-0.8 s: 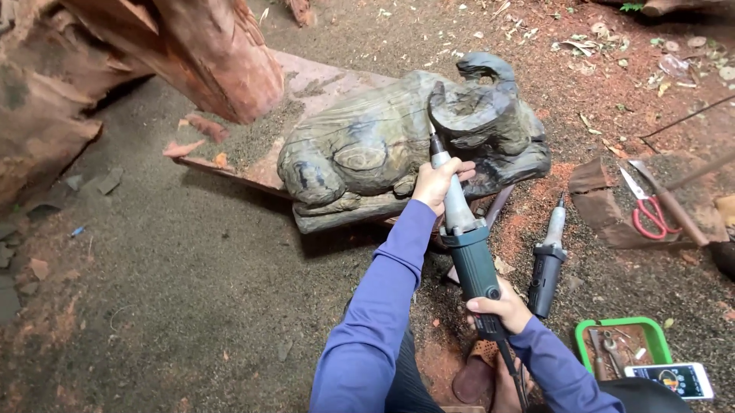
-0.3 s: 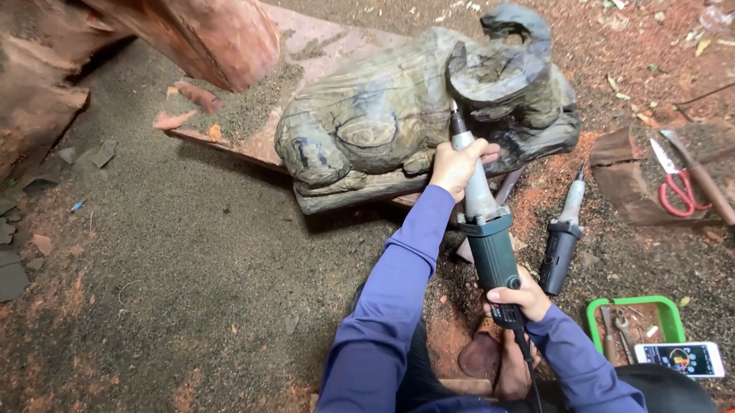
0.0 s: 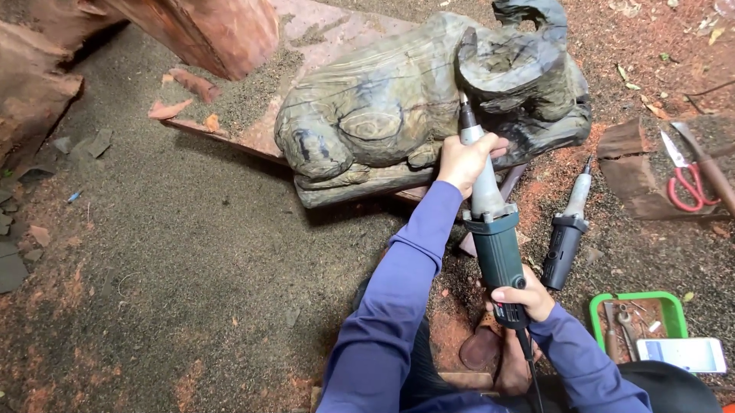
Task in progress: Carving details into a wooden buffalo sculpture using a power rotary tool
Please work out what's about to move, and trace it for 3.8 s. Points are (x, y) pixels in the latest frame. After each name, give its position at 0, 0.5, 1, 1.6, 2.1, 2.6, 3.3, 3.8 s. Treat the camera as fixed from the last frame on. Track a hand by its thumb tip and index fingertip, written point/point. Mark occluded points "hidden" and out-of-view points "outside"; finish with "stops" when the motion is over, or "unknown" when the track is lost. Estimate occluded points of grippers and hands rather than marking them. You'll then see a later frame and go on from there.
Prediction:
green and silver rotary grinder: (493, 229) (479, 216) (470, 213) (462, 203) (441, 200) (450, 216) (463, 222) (464, 224)
left hand: (500, 140)/(500, 142) (480, 124)/(481, 124) (477, 120)/(480, 126) (470, 115)/(471, 114) (458, 113)/(460, 117) (459, 131)/(463, 130) (462, 133)/(467, 134) (466, 135)/(472, 135)
right hand: (493, 294)/(489, 279) (485, 292)/(479, 274) (472, 283)/(463, 260) (461, 279)/(453, 269) unknown

